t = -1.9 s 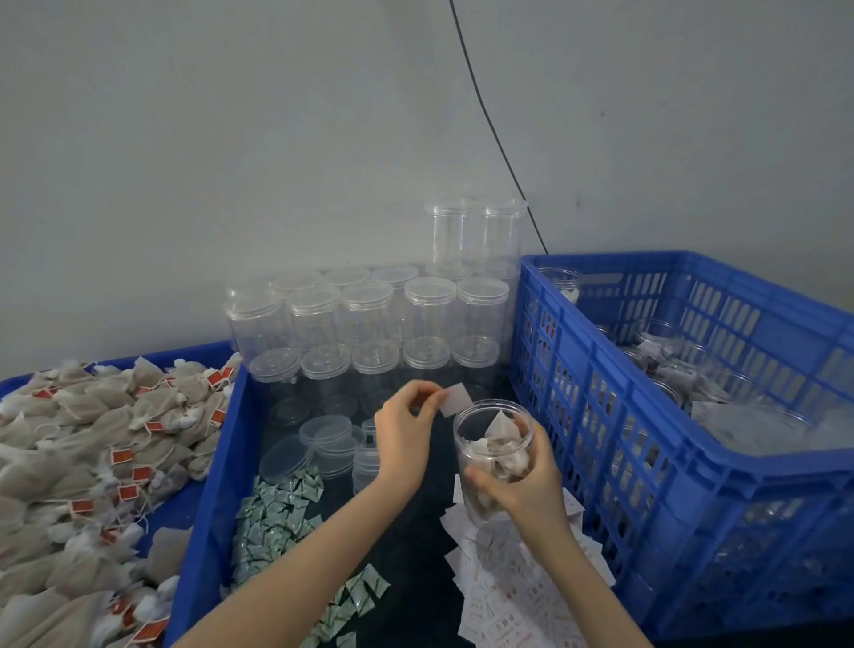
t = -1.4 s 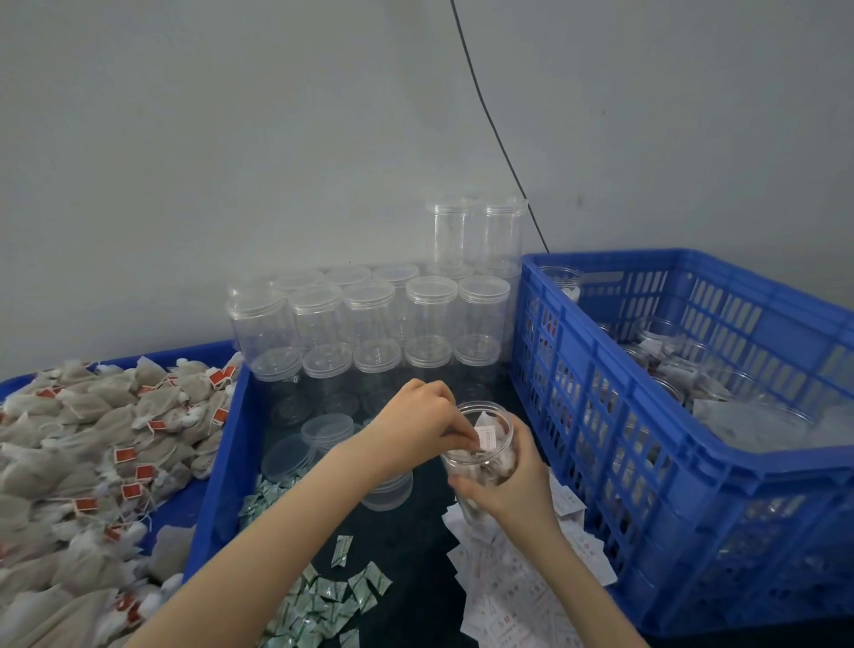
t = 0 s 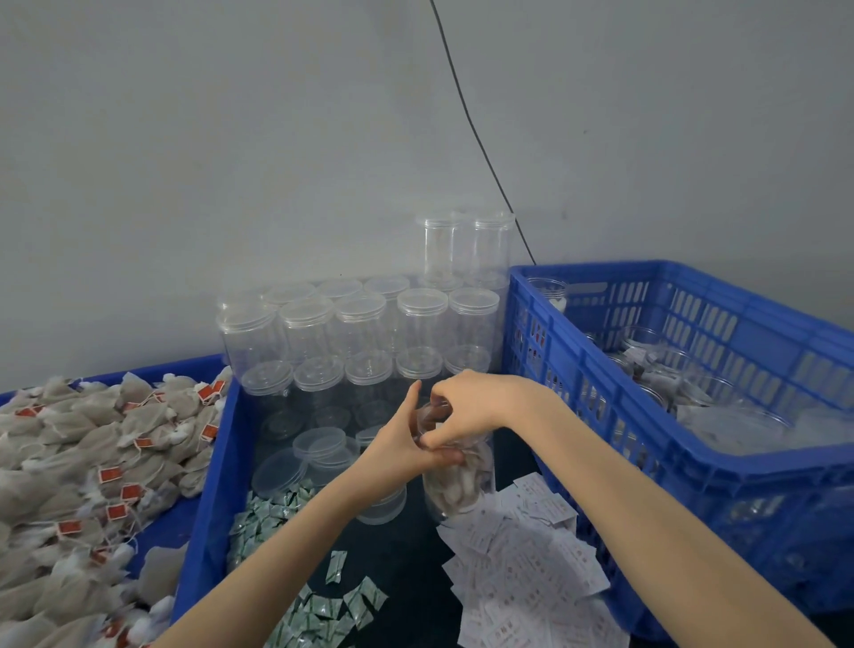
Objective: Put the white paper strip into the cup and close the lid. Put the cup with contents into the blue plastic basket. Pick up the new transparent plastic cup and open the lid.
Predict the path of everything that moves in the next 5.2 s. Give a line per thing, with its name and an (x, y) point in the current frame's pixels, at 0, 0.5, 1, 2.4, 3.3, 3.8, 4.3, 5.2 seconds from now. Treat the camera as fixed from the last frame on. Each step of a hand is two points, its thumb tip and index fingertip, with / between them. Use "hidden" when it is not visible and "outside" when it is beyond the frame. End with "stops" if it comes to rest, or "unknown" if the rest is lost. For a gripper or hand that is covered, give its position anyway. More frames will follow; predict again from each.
clear plastic jar: (456, 461) (545, 279) (598, 297) (572, 313) stops
clear plastic jar: (311, 343) (311, 343) (311, 343) (311, 343) (311, 343) (311, 343) (313, 318) (370, 374)
clear plastic lid: (306, 310) (306, 310) (306, 310) (306, 310) (306, 310) (305, 305) (305, 277) (365, 343)
left hand: (458, 461)/(414, 380) (470, 395)/(461, 357) (490, 391)/(506, 380) (438, 387)/(453, 377) (325, 329)/(308, 293) (306, 336)/(305, 324) (306, 308)/(308, 287) (397, 359)/(371, 314)
right hand: (422, 442)/(437, 418) (510, 232)/(525, 226) (574, 274)/(603, 278) (519, 232)/(525, 225) (365, 419)/(365, 411) (357, 416)/(356, 410) (339, 362)/(370, 314) (330, 406)/(367, 347)

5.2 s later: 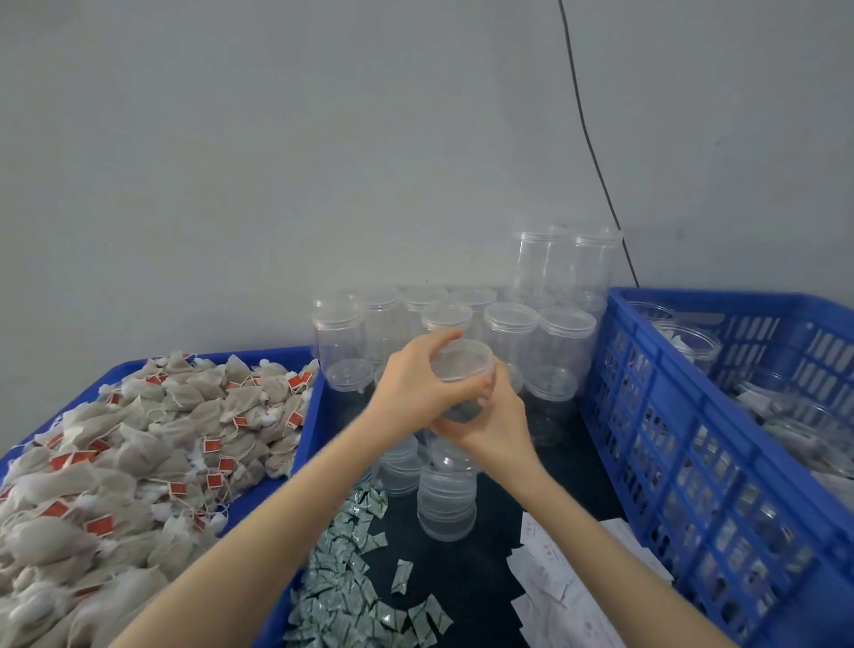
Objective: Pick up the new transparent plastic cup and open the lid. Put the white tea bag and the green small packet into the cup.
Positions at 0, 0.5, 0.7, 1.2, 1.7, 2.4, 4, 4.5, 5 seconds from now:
clear plastic jar: (460, 390) (483, 429) (464, 429) (475, 454) (483, 464) (484, 466) (486, 509) (379, 533) (350, 541)
clear plastic lid: (460, 359) (477, 382) (463, 401) (475, 427) (484, 441) (480, 429) (445, 441) (434, 447) (434, 447)
left hand: (494, 381)/(467, 328) (473, 411)/(461, 327) (483, 430)/(495, 364) (483, 467)/(497, 388) (497, 483)/(501, 415) (513, 430)/(461, 399) (445, 449)/(436, 430) (278, 446)/(280, 443) (275, 517)/(271, 510)
right hand: (419, 418)/(459, 362) (451, 443)/(489, 378) (430, 466)/(476, 378) (445, 487)/(483, 402) (450, 501)/(490, 415) (455, 496)/(500, 415) (455, 532)/(491, 451) (342, 560)/(385, 468) (316, 578)/(362, 478)

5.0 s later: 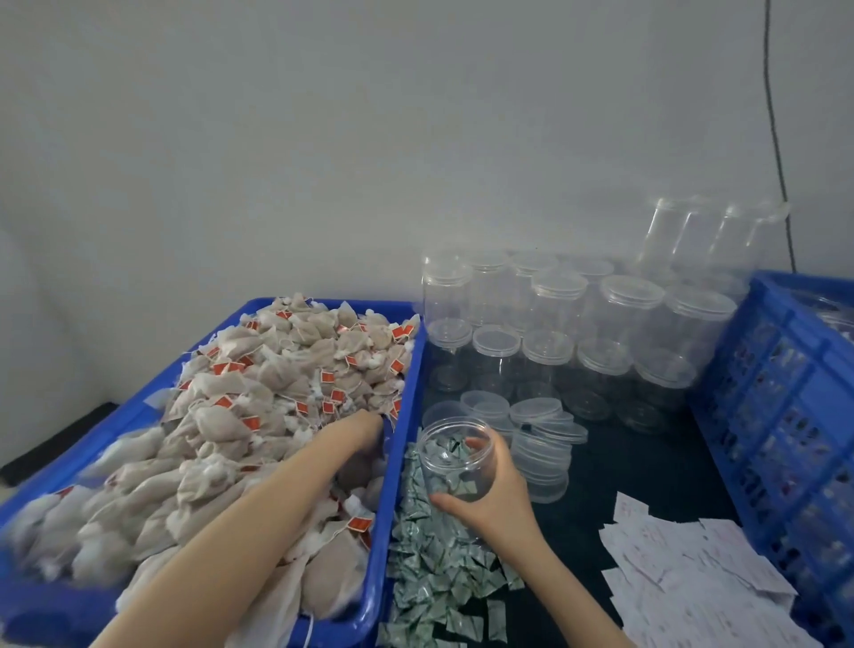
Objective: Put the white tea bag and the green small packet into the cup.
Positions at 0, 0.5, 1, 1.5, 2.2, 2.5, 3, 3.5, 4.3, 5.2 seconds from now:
clear plastic jar: (456, 477) (451, 470) (443, 469) (458, 462) (457, 460) (457, 459) (458, 463) (455, 467) (470, 468) (454, 474)
white tea bag: hidden (378, 428) (440, 396) (455, 470) (456, 468) hidden hidden hidden hidden hidden
white tea bag: hidden hidden hidden hidden (400, 376) (456, 427) (465, 471) (462, 480) hidden hidden
white tea bag: hidden (360, 466) (360, 466) (360, 466) hidden hidden hidden (396, 369) (484, 481) (469, 488)
left hand: (379, 447)/(375, 441) (372, 409)/(372, 406) (433, 362)/(439, 363) (408, 391)/(409, 381) (389, 354)/(398, 358) (456, 400)/(461, 402) (364, 485)/(368, 468) (390, 368)/(383, 361) (373, 409)/(385, 405) (411, 359)/(419, 361)
right hand: (427, 501)/(468, 424) (422, 491)/(467, 416) (416, 488)/(451, 419) (427, 484)/(469, 410) (427, 478)/(471, 408) (424, 477)/(462, 407) (429, 486)/(467, 414) (424, 493)/(466, 418) (439, 493)/(478, 419) (426, 503)/(463, 428)

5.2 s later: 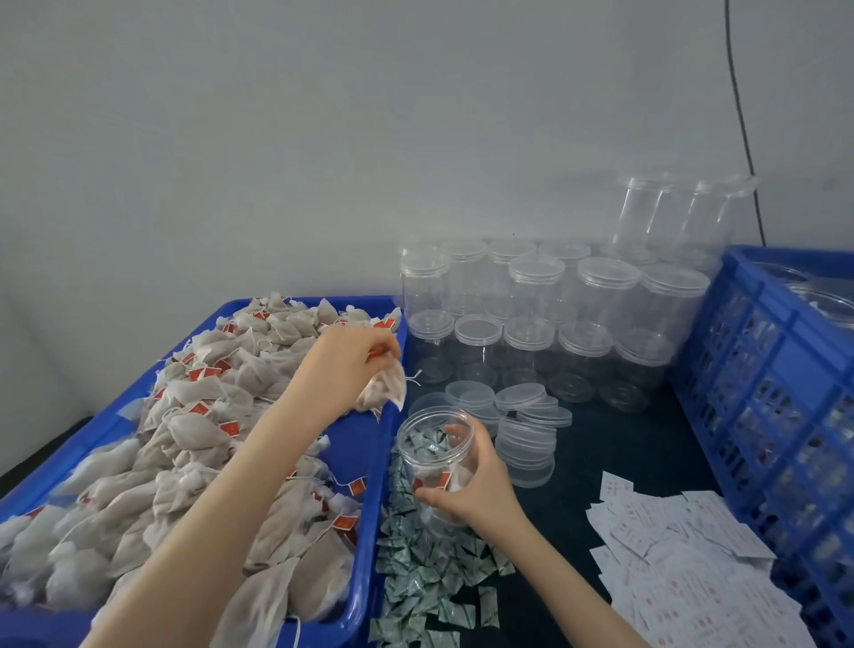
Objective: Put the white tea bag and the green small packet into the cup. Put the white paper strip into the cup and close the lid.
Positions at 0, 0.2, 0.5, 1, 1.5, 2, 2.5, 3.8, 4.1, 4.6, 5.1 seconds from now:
clear plastic jar: (439, 465) (436, 465) (431, 467) (442, 463) (467, 458) (561, 455) (565, 470) (644, 474) (715, 462) stops
pair of white tea bags: (384, 385) (401, 385) (429, 377) (452, 364) (467, 445) (569, 440) (573, 454) (657, 466) (731, 456) stops
small green packet: hidden hidden hidden hidden hidden (481, 511) hidden (625, 442) (693, 431) stops
white paper slip: hidden hidden hidden hidden hidden hidden hidden hidden hidden (641, 505) (633, 435)
left hand: (389, 353)/(397, 354) (402, 330)/(412, 331) (431, 329)/(439, 329) (448, 331)/(453, 332) (463, 410)/(473, 414) (479, 497)/(477, 483) (481, 487)/(496, 480) (584, 411)/(591, 410) (644, 513)/(634, 510) (641, 513)/(622, 508) (616, 418)/(622, 413)
right hand: (412, 496)/(446, 418) (407, 497)/(440, 419) (403, 498)/(433, 416) (412, 495)/(445, 414) (433, 487)/(466, 415) (527, 474)/(573, 413) (530, 494)/(575, 428) (603, 495)/(658, 429) (666, 474)/(737, 417) (672, 477)/(743, 421) (670, 481)/(737, 421)

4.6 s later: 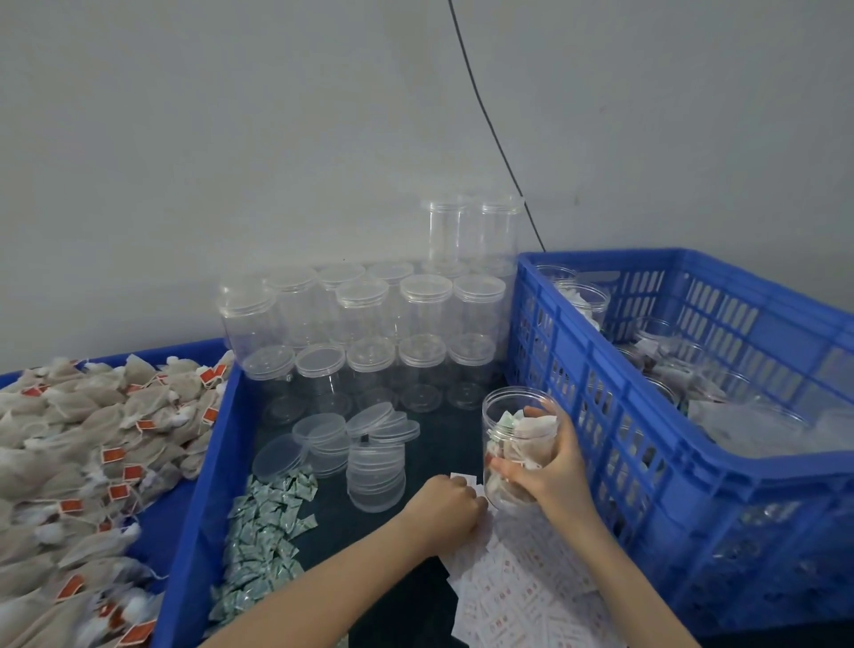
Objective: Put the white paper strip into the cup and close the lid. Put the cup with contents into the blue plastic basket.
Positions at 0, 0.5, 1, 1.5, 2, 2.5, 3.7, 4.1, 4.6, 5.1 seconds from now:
clear plastic jar: (518, 448) (519, 447) (500, 453) (488, 449) (446, 448) (481, 347) (657, 354) (624, 343) stops
white paper slip: (478, 497) (458, 437) (501, 417) (493, 423) (446, 472) (470, 354) (640, 360) hidden hidden hidden
left hand: (477, 505)/(465, 504) (441, 424)/(447, 418) (460, 419)/(482, 425) (499, 459)/(471, 366) (470, 449)/(396, 355) (446, 467)/(446, 423) (422, 465)/(437, 458) (423, 465)/(436, 459) (420, 457)/(433, 448) (420, 457)/(434, 449)
right hand: (487, 468)/(528, 405) (486, 472)/(526, 406) (462, 468)/(503, 402) (454, 468)/(495, 392) (412, 434)/(428, 363) (442, 319)/(458, 279) (623, 328)/(662, 331) (587, 348)/(596, 307) (597, 353)/(611, 299) (598, 347)/(616, 300)

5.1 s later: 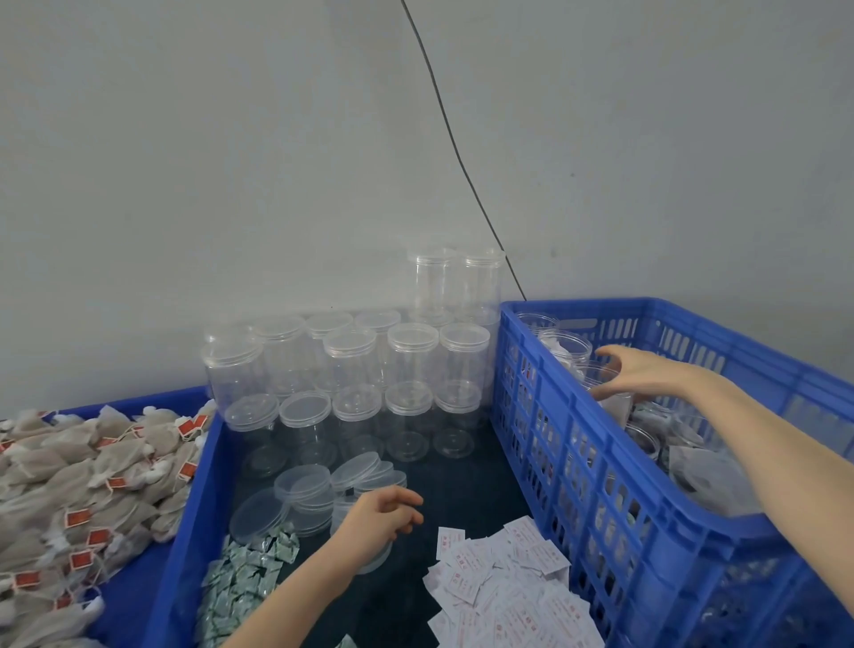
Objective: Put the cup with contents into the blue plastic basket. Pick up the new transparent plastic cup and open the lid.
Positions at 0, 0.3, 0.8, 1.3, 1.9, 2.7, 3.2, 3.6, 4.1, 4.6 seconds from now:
clear plastic jar: (354, 374) (354, 374) (354, 374) (354, 374) (352, 371) (357, 462) (345, 480) (361, 483) (340, 518) (406, 510)
clear plastic lid: (350, 341) (350, 341) (350, 341) (350, 341) (349, 340) (348, 401) (345, 423) (367, 427) (343, 447) (353, 470)
left hand: (408, 514)/(422, 505) (410, 514)/(422, 505) (407, 507)/(418, 497) (357, 364)/(309, 340) (365, 369)/(322, 357) (319, 393)/(338, 371) (357, 434)/(357, 414) (357, 438)/(352, 403) (349, 434)/(346, 407) (364, 435)/(338, 435)
right hand: (580, 397)/(595, 350) (586, 403)/(599, 349) (598, 328)/(631, 278) (357, 354)/(364, 323) (348, 418)/(358, 392) (355, 466)/(326, 448) (319, 509)/(354, 434) (329, 496)/(363, 457) (318, 546)/(335, 493) (379, 544)/(415, 475)

